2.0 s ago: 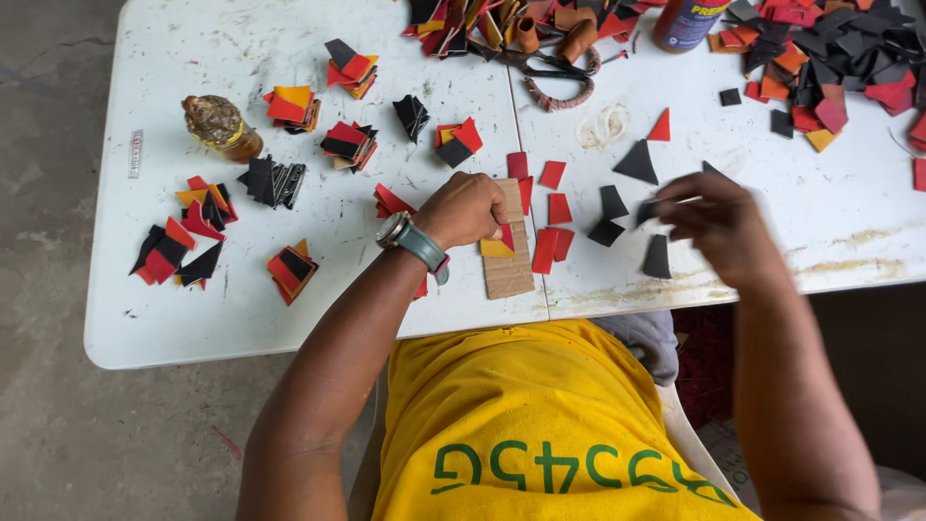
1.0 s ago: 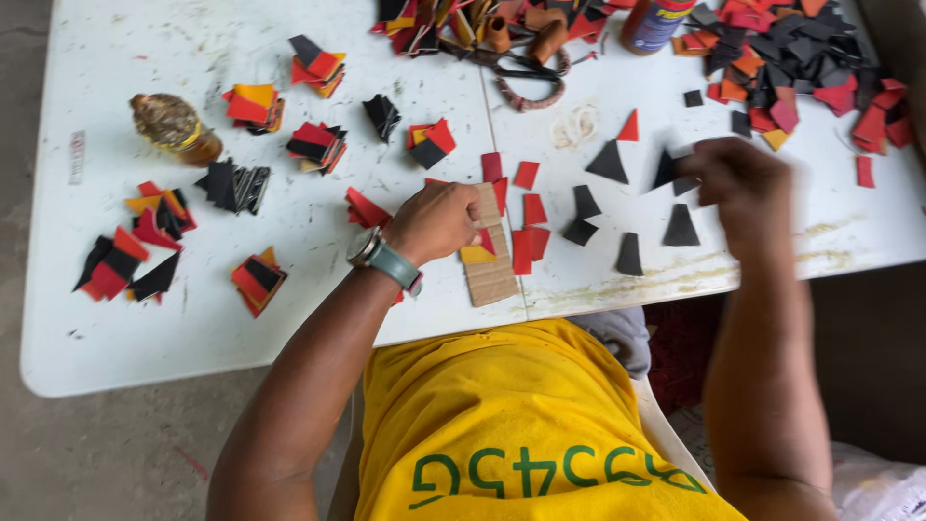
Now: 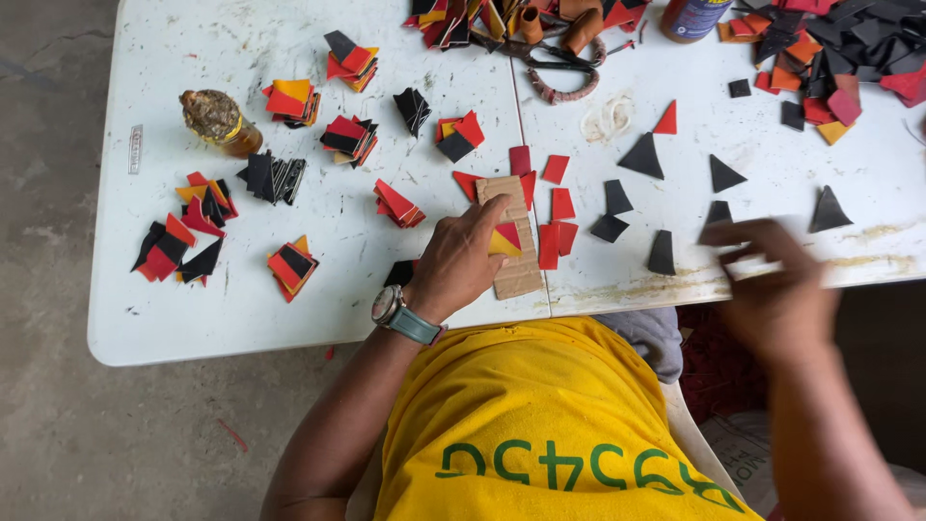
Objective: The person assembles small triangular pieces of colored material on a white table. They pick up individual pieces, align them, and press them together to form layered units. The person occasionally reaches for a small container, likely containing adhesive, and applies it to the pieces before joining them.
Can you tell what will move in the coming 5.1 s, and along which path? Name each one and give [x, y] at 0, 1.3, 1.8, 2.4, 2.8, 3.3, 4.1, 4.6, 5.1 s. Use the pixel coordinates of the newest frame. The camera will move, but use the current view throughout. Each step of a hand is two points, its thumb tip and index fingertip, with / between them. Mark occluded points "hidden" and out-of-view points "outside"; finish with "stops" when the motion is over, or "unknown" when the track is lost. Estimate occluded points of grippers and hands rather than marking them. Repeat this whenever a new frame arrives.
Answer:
yellow and red leather patch: [505, 239] [488, 251] stops
brown cardboard strip: [508, 237] [490, 243] stops
black tapered leather piece: [661, 253] [661, 253] [661, 253] [661, 253] [661, 253] [661, 253] [661, 253] [664, 248] [604, 227]
left hand: [505, 263]/[503, 198] [489, 269]/[479, 208] [479, 270]/[479, 259] [477, 294]/[494, 260] [485, 299]/[499, 259] [484, 302]/[498, 257] [482, 306]/[499, 258] [481, 303]/[497, 258] [478, 282]/[495, 262]
right hand: [718, 265]/[718, 247] [531, 311]/[511, 289] [538, 312]/[518, 289] [673, 187]/[671, 171] [666, 188]/[660, 175] [738, 169]/[734, 159] [695, 215]/[689, 197] [678, 241]/[662, 225] [619, 239]/[618, 221]

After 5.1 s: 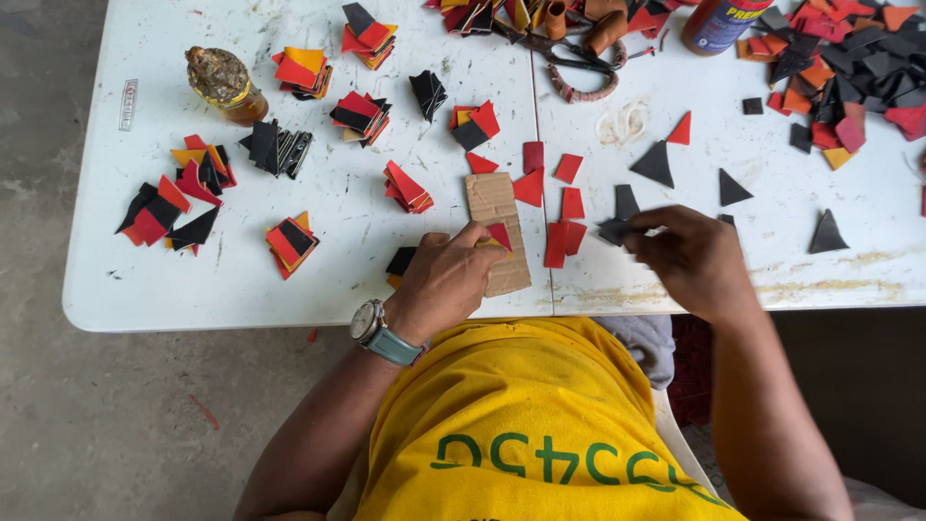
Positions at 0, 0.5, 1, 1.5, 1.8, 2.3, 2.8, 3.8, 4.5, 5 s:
black tapered leather piece: [616, 230] [521, 233] [517, 242] [532, 239] [545, 244] [640, 283] [653, 281] [680, 284] stops
small glass glue jar: [237, 100] [237, 100] [237, 100] [237, 100] [237, 100] [237, 100] [237, 102] [745, 104] [775, 123] [766, 125]
glue-crusted jar lid: [217, 75] [217, 75] [217, 75] [217, 75] [217, 75] [217, 75] [218, 74] [671, 21] [632, 150] [645, 150]
left hand: [483, 275]/[502, 256] [489, 277]/[504, 255] [475, 263]/[499, 239] [475, 272]/[494, 256] [498, 256]/[498, 247] [356, 196]/[341, 176] [266, 99]/[198, 41] [701, 31]/[657, 37] [613, 198]/[627, 90] [673, 268]/[682, 267]
right hand: [631, 243]/[631, 226] [527, 238]/[529, 209] [541, 241]/[531, 202] [548, 230]/[540, 217] [561, 229]/[554, 221] [659, 280]/[665, 262] [671, 276]/[682, 257] [733, 137]/[782, 67] [756, 148]/[803, 95] [751, 161]/[772, 118]

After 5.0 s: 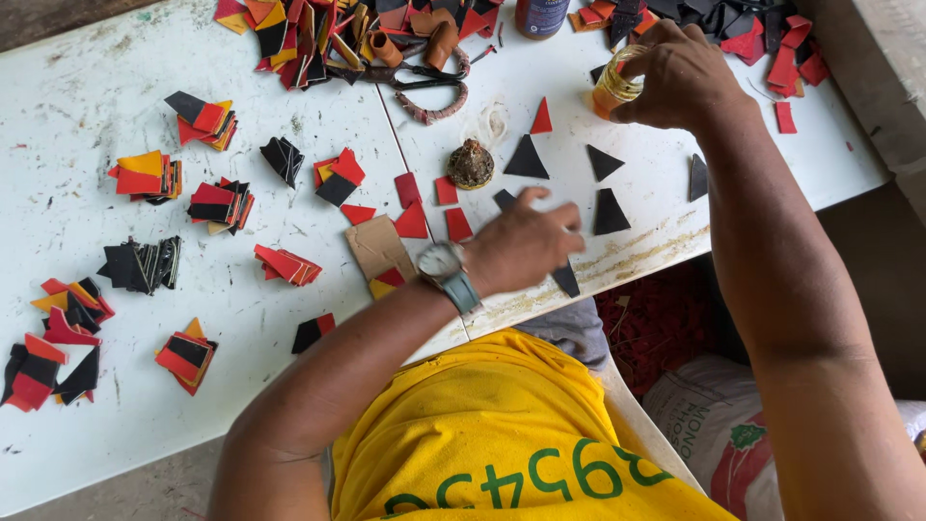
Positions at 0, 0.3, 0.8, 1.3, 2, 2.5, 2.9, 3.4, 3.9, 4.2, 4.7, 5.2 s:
black tapered leather piece: [566, 279] [577, 290] [564, 261] [495, 213] [492, 222] [481, 217] [481, 231] [488, 236] [474, 233] [477, 241] [481, 249] [546, 297]
left hand: [561, 255]/[570, 251] [572, 271]/[571, 276] [559, 270]/[568, 247] [483, 220]/[483, 188] [478, 231]/[483, 188] [469, 228]/[475, 182] [469, 239]/[475, 191] [472, 248]/[478, 201] [462, 242]/[469, 194] [466, 247]/[473, 198] [467, 255]/[473, 209] [535, 284]/[547, 289]
right hand: [618, 120]/[625, 74] [619, 124]/[631, 75] [633, 112]/[634, 64] [616, 230]/[592, 178] [561, 274]/[520, 210] [536, 314]/[503, 253] [533, 286]/[505, 219] [542, 296]/[508, 219] [518, 333]/[493, 290] [517, 303]/[505, 248] [535, 273]/[512, 209] [470, 168]/[463, 148]

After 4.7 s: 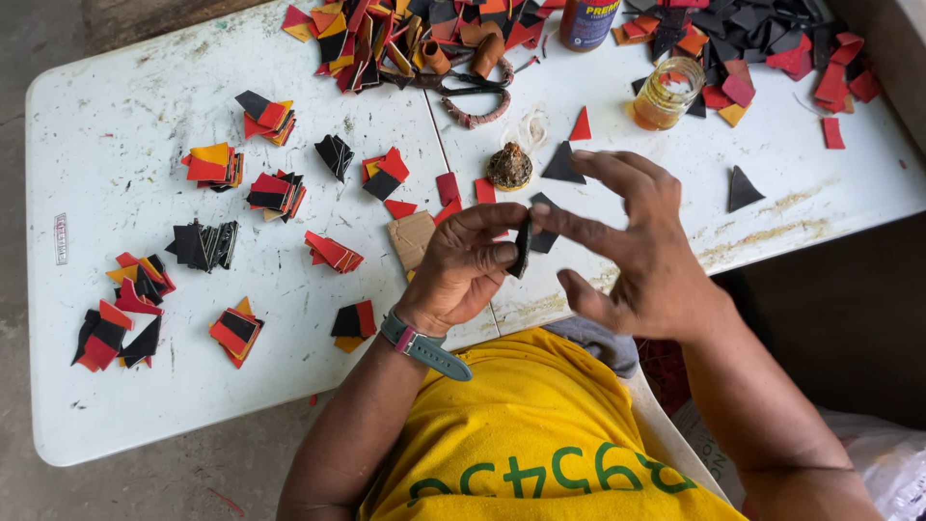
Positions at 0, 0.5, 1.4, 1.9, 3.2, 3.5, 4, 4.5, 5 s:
yellow and red leather patch: [421, 282] [421, 282] [421, 282] [421, 282] [412, 288] [421, 248] [493, 168] [474, 172] [474, 172]
black tapered leather piece: [521, 247] [579, 302] [548, 293] [548, 293] [551, 293] [561, 258] [515, 165] [505, 169] [505, 169]
glue-crusted jar lid: [508, 166] [512, 173] [666, 83] [665, 69] [656, 92] stops
left hand: [506, 255]/[514, 213] [568, 291]/[580, 296] [479, 236]/[483, 218] [300, 244]/[280, 229] [403, 287]/[397, 275] [406, 243]/[409, 228] [480, 145]/[482, 146] [315, 157]/[306, 155] [265, 298]/[250, 283]
right hand: [571, 273]/[552, 211] [509, 180]/[503, 161] [656, 88]/[675, 57] [663, 73]/[688, 60] [568, 302]/[568, 227] [584, 259]/[585, 183] [531, 146]/[522, 108] [557, 134]/[556, 92] [465, 267]/[453, 240]

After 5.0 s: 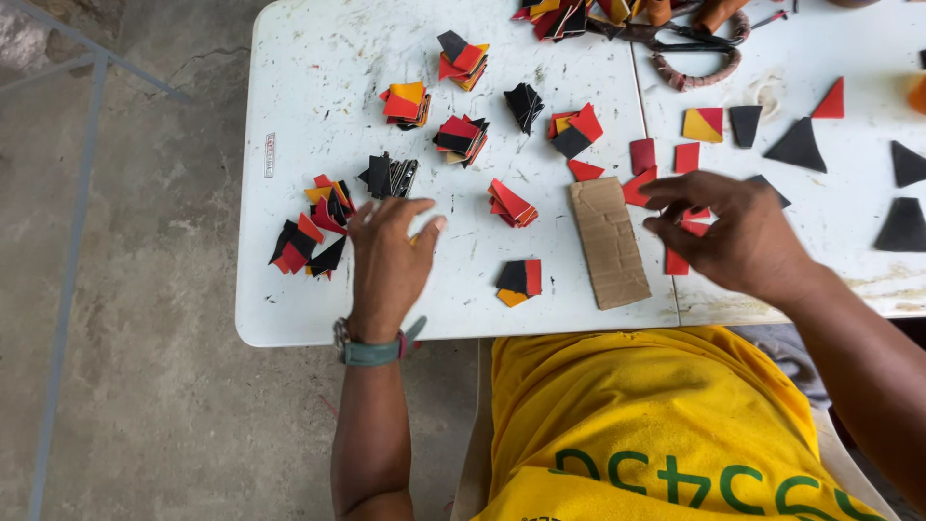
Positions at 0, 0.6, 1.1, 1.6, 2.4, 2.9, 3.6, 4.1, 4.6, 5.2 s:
black and red leather patch: [521, 276] [509, 295] [559, 245] [581, 232] [576, 234] [592, 224] [592, 232] stops
left hand: [443, 223]/[431, 207] [510, 291]/[507, 284] [532, 241]/[530, 232] [574, 222]/[572, 216] [571, 252]/[565, 205] [597, 276]/[583, 208] [594, 279]/[573, 201] [592, 255]/[583, 186] [589, 252]/[592, 192] [576, 253]/[574, 189]
right hand: [651, 226]/[645, 195] [543, 294]/[507, 231] [540, 327]/[508, 286] [563, 342]/[561, 333] [631, 337]/[623, 322] [701, 338]/[704, 326] [786, 311]/[792, 306] [709, 323]/[689, 316] [729, 308]/[709, 296] [788, 191]/[795, 164]

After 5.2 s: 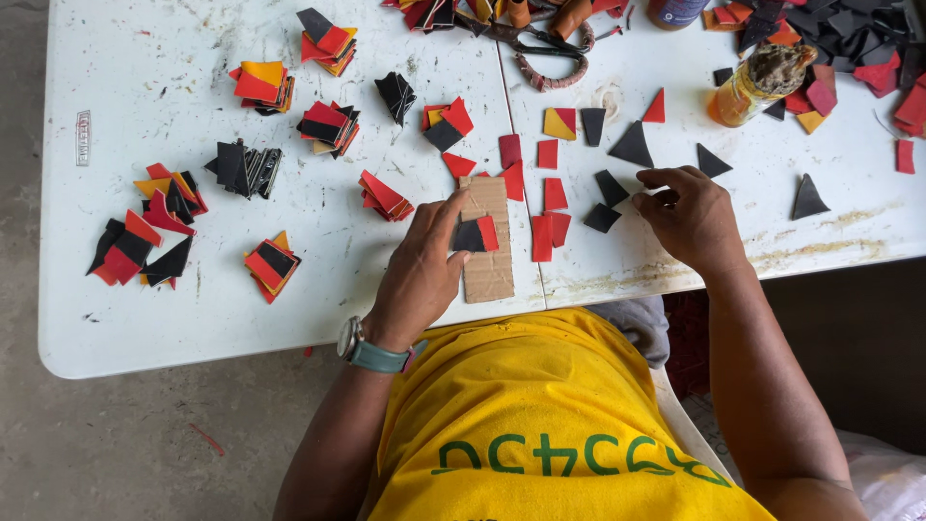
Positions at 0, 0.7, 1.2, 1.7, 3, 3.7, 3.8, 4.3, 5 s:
black and red leather patch: [475, 234] [479, 230] [477, 231] [477, 231] [481, 237] [494, 248] [492, 246] [497, 238] [505, 244]
small black four-sided leather piece: [611, 188] [610, 183] [630, 177] [516, 222] [513, 231] [523, 238] [524, 242] [538, 236] [538, 239]
left hand: [464, 259]/[458, 194] [480, 287]/[484, 244] [482, 284]/[486, 241] [481, 286]/[482, 243] [479, 272]/[462, 208] [503, 249]/[498, 233] [503, 246]/[500, 229] [517, 242]/[511, 215] [518, 234]/[517, 227]
right hand: [637, 198]/[640, 176] [620, 201]/[631, 183] [636, 187]/[647, 181] [534, 224]/[535, 210] [537, 264]/[544, 230] [541, 252]/[535, 214] [538, 251]/[528, 221] [548, 236]/[542, 229] [543, 232]/[538, 228]

